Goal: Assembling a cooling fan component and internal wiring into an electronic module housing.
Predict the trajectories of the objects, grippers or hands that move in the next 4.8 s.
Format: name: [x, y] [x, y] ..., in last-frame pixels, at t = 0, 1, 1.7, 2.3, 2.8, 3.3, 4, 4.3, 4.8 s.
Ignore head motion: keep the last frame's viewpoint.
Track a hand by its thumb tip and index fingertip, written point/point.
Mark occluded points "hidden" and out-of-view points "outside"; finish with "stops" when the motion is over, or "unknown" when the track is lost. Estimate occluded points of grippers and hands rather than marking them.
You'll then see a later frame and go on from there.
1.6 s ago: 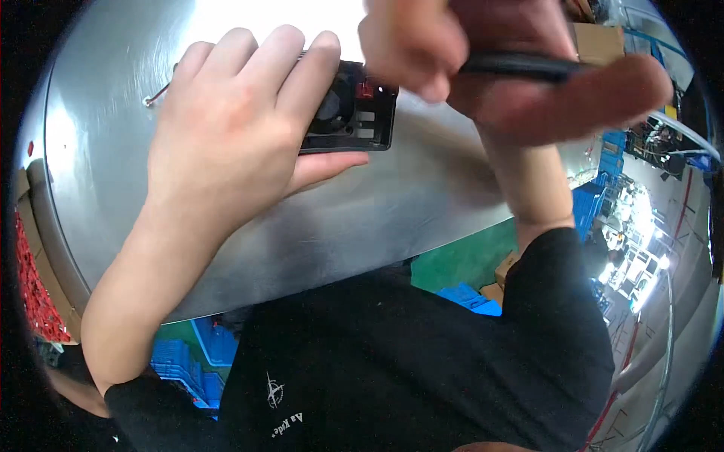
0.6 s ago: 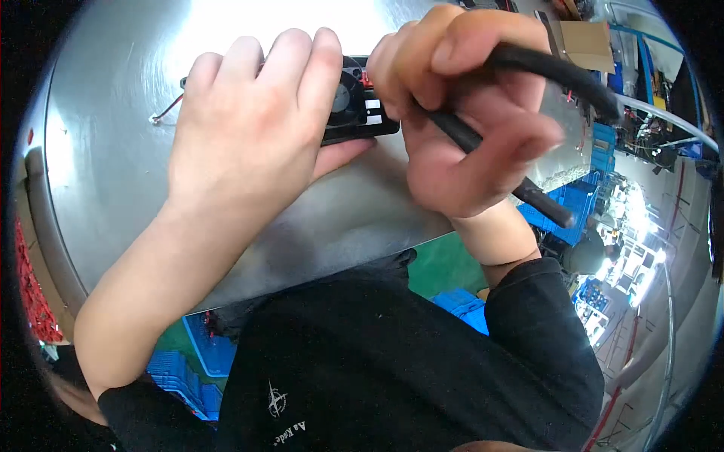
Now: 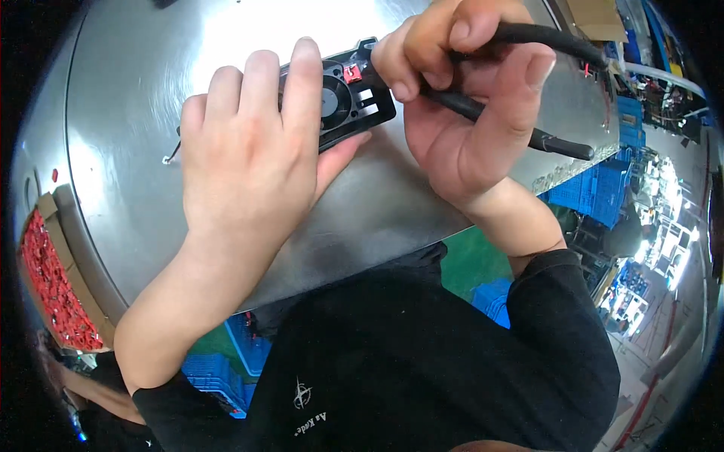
black plastic fan housing: [303, 107] [295, 94] [304, 116] [314, 113] [309, 110] [310, 110] [310, 115] [312, 116] [299, 107]
black-handled cutting pliers: [464, 79] [355, 76] [518, 70] [451, 80] [427, 95] [404, 108] [399, 42] [377, 42] [470, 76]
left hand: [324, 141]/[309, 45] [306, 130]/[290, 25] [332, 151]/[323, 61] [353, 136]/[350, 54] [347, 141]/[351, 53] [356, 140]/[371, 50] [381, 95]/[359, 49] [359, 126]/[384, 49] [349, 138]/[301, 64]
right hand: [573, 40]/[446, 2] [359, 60]/[359, 34] [664, 102]/outside [647, 55]/outside [656, 72]/[214, 67] [658, 75]/[187, 189] unknown

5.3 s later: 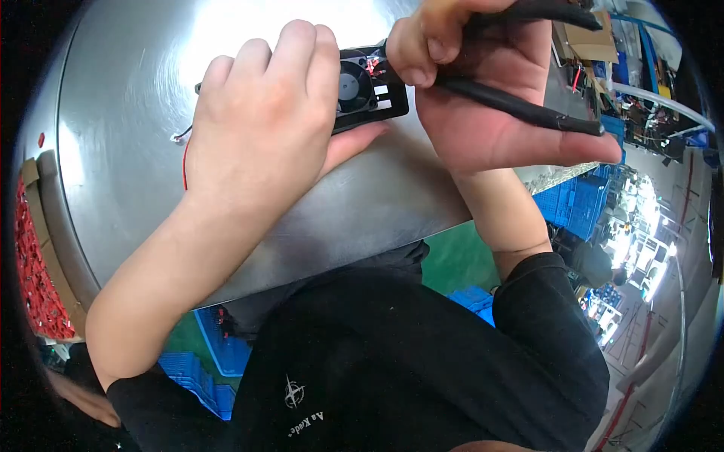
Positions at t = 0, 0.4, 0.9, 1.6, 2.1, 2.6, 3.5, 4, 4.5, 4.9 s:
black plastic fan housing: [319, 93] [320, 107] [332, 100] [346, 118] [313, 79] [312, 78] [312, 82] [312, 84] [314, 87] [319, 87]
black-handled cutting pliers: [475, 73] [457, 24] [484, 67] [421, 46] [520, 67] [464, 59] [461, 65] [419, 48] [375, 13] [491, 93]
left hand: [343, 126]/[325, 38] [348, 130]/[318, 76] [359, 122]/[327, 68] [359, 136]/[318, 86] [333, 111]/[315, 27] [341, 108]/[316, 36] [331, 129]/[346, 44] [301, 121]/[331, 39] [320, 118]/[342, 45] [342, 123]/[315, 56]
right hand: [611, 129]/outside outside [616, 180]/[554, 56] [581, 29]/outside [668, 136]/outside [636, 122]/outside [606, 93]/outside [615, 3]/outside unknown

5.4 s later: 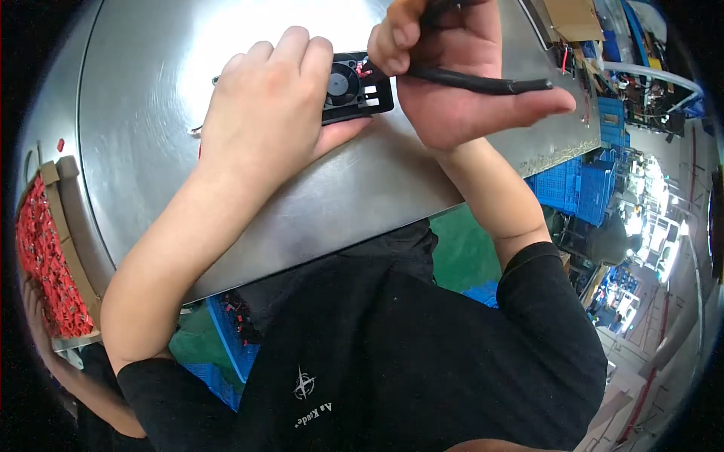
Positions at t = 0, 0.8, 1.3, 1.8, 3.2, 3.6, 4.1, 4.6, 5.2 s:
black plastic fan housing: [322, 88] [320, 90] [320, 90] [325, 90] [239, 325] hidden hidden hidden hidden
black-handled cutting pliers: [436, 66] [510, 65] [434, 52] [426, 50] hidden [373, 31] stops
left hand: [346, 114]/[314, 65] [348, 114]/[305, 76] [347, 112]/[305, 75] [347, 114]/[306, 76] [242, 318]/[227, 330] [234, 316]/[216, 310] unknown
right hand: [594, 107]/outside [618, 94]/outside [599, 45]/outside [574, 67]/outside [428, 33]/outside [322, 76]/[321, 6] [331, 93]/[314, 23] [334, 87]/[319, 21] [333, 51]/[318, 6]

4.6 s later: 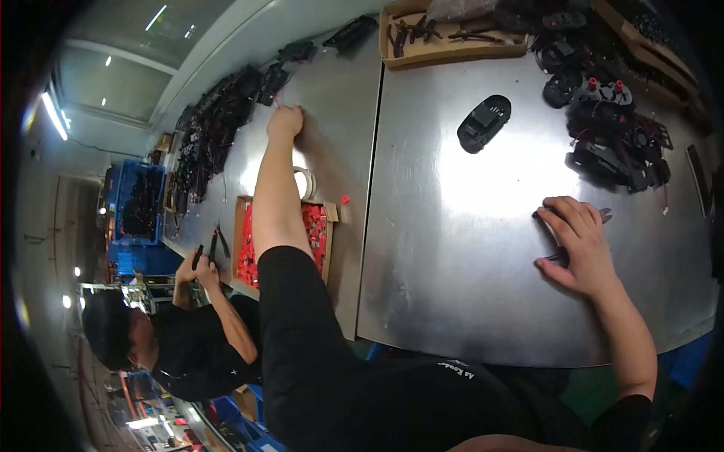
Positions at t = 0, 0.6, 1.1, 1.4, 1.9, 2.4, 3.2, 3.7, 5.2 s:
black plastic fan housing: hidden [506, 251] [508, 314] [513, 319] [552, 234] [549, 258] [537, 265] [535, 272] [545, 307]
small red switch: hidden hidden hidden hidden hidden [491, 286] [499, 287] [495, 291] [521, 309]
left hand: [322, 106]/[316, 104] [469, 241]/[488, 205] [479, 330]/[487, 292] [412, 280]/[408, 245] [311, 222]/[305, 214] [489, 290]/[487, 268] [491, 299]/[470, 293] [480, 302]/[482, 286] [516, 302]/[512, 246]
right hand: [548, 261]/[552, 212] [555, 236]/[554, 201] [590, 234]/[582, 205] [511, 327]/[507, 303] [570, 236]/[555, 217] [571, 261]/[552, 242] [560, 270]/[544, 258] [554, 282]/[539, 282] [547, 329]/[540, 296]

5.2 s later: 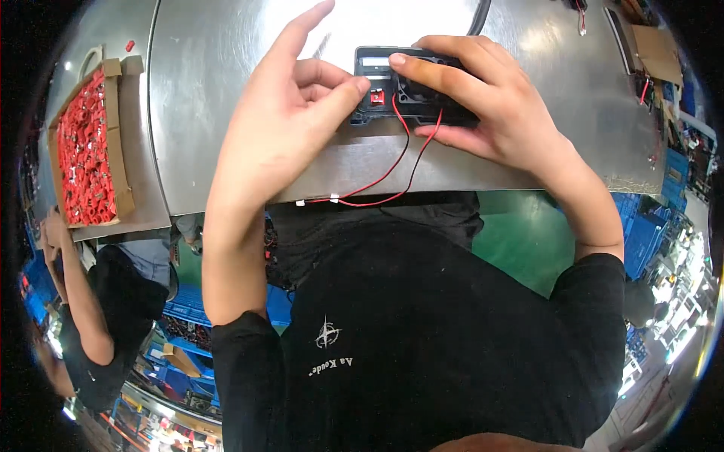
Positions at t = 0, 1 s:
left hand: [362, 84]/[333, 12] [354, 74]/[377, 38]
right hand: [433, 125]/[402, 66] [422, 119]/[386, 62]

